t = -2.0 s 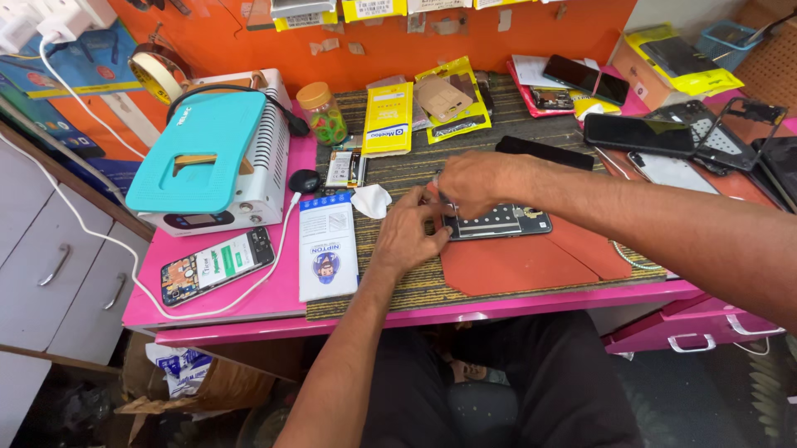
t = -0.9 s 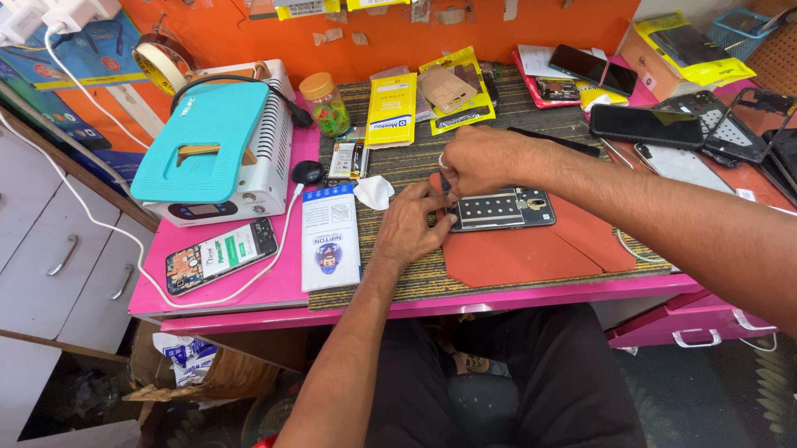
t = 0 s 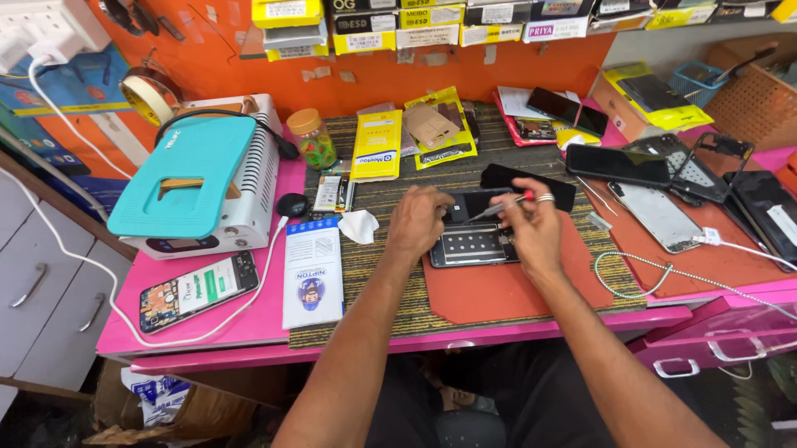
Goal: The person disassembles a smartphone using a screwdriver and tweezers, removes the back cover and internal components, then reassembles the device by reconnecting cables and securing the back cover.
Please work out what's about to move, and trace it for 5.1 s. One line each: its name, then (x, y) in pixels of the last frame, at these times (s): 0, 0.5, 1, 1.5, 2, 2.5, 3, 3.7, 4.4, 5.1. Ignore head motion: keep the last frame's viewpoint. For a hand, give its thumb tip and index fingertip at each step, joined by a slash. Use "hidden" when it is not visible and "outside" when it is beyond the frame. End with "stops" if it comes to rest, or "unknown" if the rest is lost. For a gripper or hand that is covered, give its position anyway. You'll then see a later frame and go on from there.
small screwdriver with red cap: (501, 207) (507, 213) (439, 208) (441, 214) (460, 215) hidden hidden hidden hidden (453, 224)
left hand: (438, 212)/(450, 204) (496, 225)/(498, 212) (445, 226)/(450, 212) (454, 232)/(452, 209) (465, 221)/(475, 185) (461, 226)/(474, 184) (470, 229)/(465, 190) (465, 226)/(454, 195) (443, 192)/(437, 165) (459, 250)/(451, 245)
right hand: (506, 199)/(516, 182) (511, 203)/(523, 196) (527, 190)/(538, 183) stops

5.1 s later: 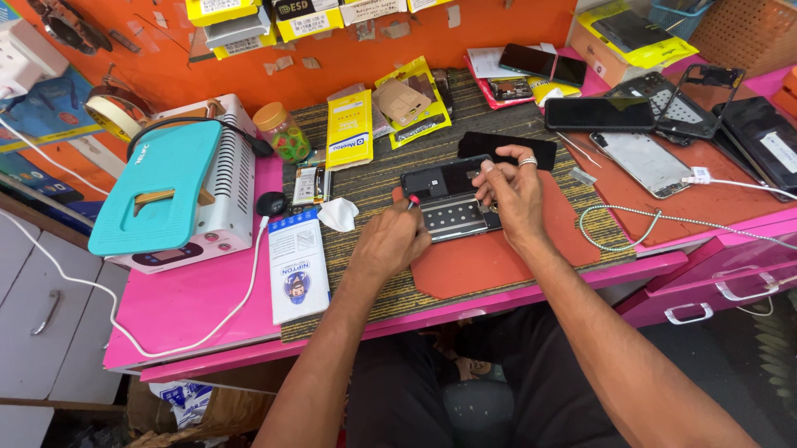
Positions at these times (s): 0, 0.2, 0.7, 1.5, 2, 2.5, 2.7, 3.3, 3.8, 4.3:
small screwdriver with red cap: (412, 204) (412, 176) (419, 168) (413, 188) (404, 196) (412, 190) (415, 187) (469, 186) (472, 180) (471, 188)
left hand: (422, 230)/(414, 226) (429, 192)/(414, 195) (422, 176)/(429, 173) (392, 202)/(396, 195) (397, 203)/(398, 202) (405, 194)/(400, 193) (398, 182)/(388, 187) (388, 182)/(392, 176) (392, 181)/(387, 182) (393, 182)/(388, 184)
right hand: (487, 163)/(499, 152) (488, 164)/(498, 153) (468, 169)/(471, 162) (410, 180)/(420, 173) (407, 192)/(420, 173) (418, 186)/(435, 170) (422, 185)/(441, 169) (474, 182)/(497, 166) (474, 190)/(470, 174) (477, 192)/(473, 185)

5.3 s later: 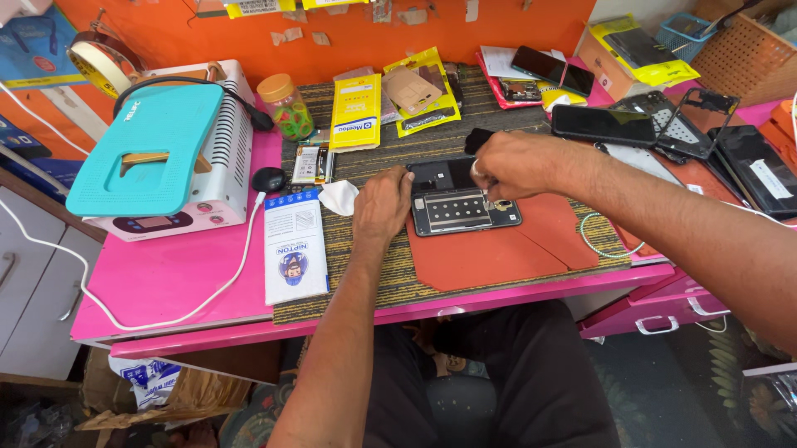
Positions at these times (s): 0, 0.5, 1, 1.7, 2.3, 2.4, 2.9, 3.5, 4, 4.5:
small screwdriver with red cap: (487, 192) (487, 183) (487, 183) (485, 191) (493, 202) (493, 203) (486, 200) (489, 202) (489, 168) (442, 160)
left hand: (410, 175)/(404, 177) (411, 173)/(405, 174) (418, 176)/(411, 170) (419, 182)/(410, 183) (413, 181)/(409, 181) (413, 180)/(408, 181) (411, 179)/(406, 181) (411, 177)/(405, 179) (417, 185)/(419, 173) (425, 195)/(417, 192)
right hand: (495, 201)/(490, 188) (494, 185)/(515, 175) (489, 189)/(500, 177) (490, 194)/(495, 182) (497, 207)/(507, 192) (500, 205)/(511, 191) (482, 201)/(510, 189) (496, 214)/(503, 185) (488, 179)/(483, 161) (441, 161)/(459, 133)

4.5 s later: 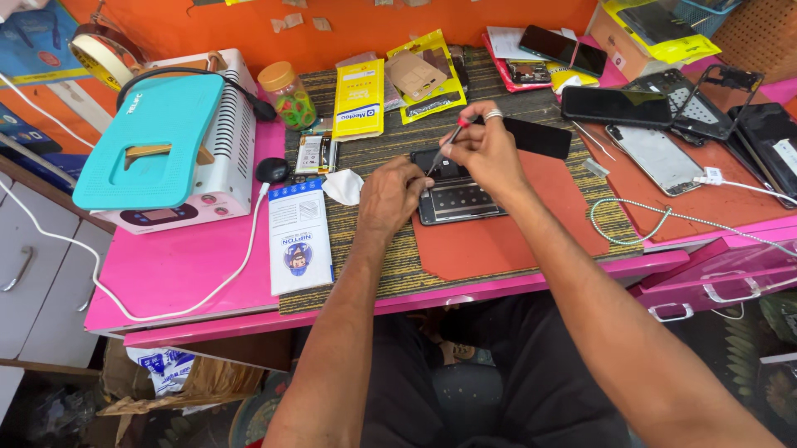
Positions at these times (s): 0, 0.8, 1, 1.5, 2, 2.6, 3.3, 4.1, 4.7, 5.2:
small screwdriver with red cap: (447, 146) (519, 128) (552, 131) (534, 139) (529, 139) (525, 130) (525, 127) (492, 122) (518, 139) (515, 139)
left hand: (429, 182)/(422, 180) (423, 182)/(419, 182) (421, 170)/(415, 170) (422, 171)/(424, 171) (425, 170)/(426, 170) (424, 171)/(428, 169) (424, 171)/(427, 167) (454, 170)/(448, 167) (440, 173)/(442, 166) (420, 169)/(420, 166)
right hand: (446, 146)/(464, 116) (520, 131)/(539, 101) (552, 131)/(577, 100) (535, 141)/(546, 110) (519, 157)/(536, 114) (515, 150)/(530, 111) (521, 148)/(531, 105) (485, 133)/(512, 89) (510, 148)/(537, 110) (504, 154)/(529, 116)

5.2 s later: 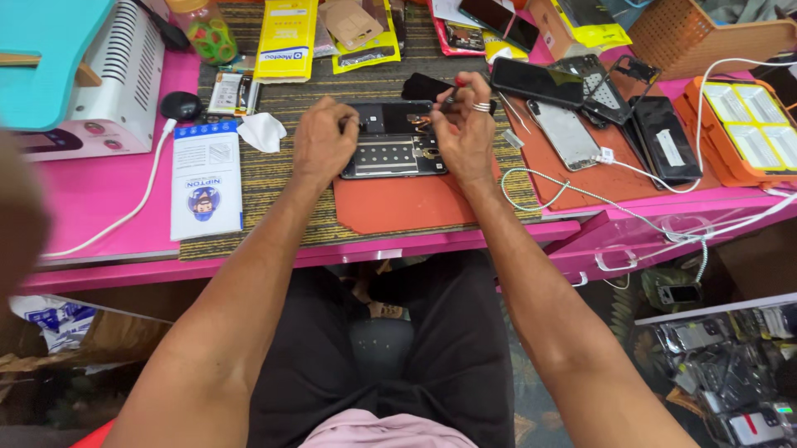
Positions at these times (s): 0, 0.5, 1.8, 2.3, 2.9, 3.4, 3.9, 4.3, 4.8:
small screwdriver with red cap: (448, 98) (446, 86) (446, 90) (458, 80) (404, 81) (427, 90) (433, 119) (431, 125) (452, 111)
left hand: (352, 119)/(354, 117) (356, 116)/(357, 113) (355, 118)/(359, 117) (361, 122)/(366, 118) (377, 130)/(374, 127) (363, 124)/(362, 118) stops
right hand: (437, 114)/(462, 76) (429, 105)/(450, 64) (437, 104)/(455, 56) (448, 96)/(473, 53) (393, 97)/(419, 52) (415, 104)/(441, 56) (420, 135)/(440, 91) (421, 145)/(435, 101) (442, 128)/(465, 84)

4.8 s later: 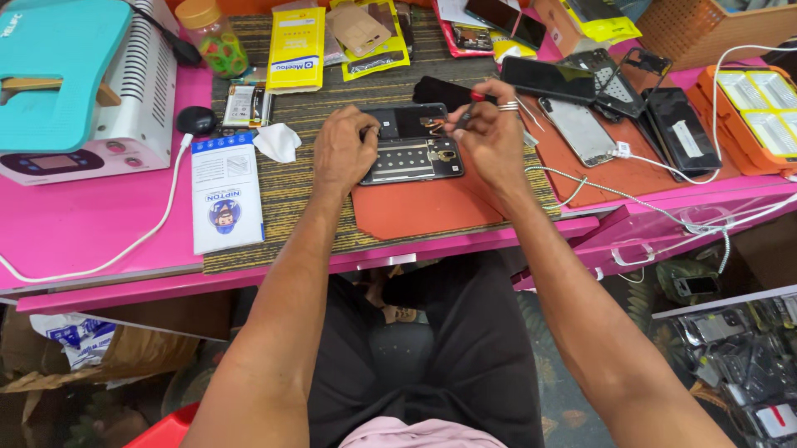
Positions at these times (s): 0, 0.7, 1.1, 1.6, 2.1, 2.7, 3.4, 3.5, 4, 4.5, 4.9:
small screwdriver with red cap: (466, 117) (479, 129) (473, 127) (474, 126) (474, 127) (473, 127) (451, 96) (462, 92) (473, 106) (462, 106) (466, 102)
right hand: (455, 134)/(478, 90) (471, 141)/(491, 101) (462, 146)/(477, 106) (464, 146)/(481, 103) (463, 150)/(483, 102) (459, 150)/(476, 104) (443, 115)/(464, 68) (450, 112)/(474, 67) (465, 120)/(484, 79) (455, 121)/(469, 77) (454, 120)/(472, 77)

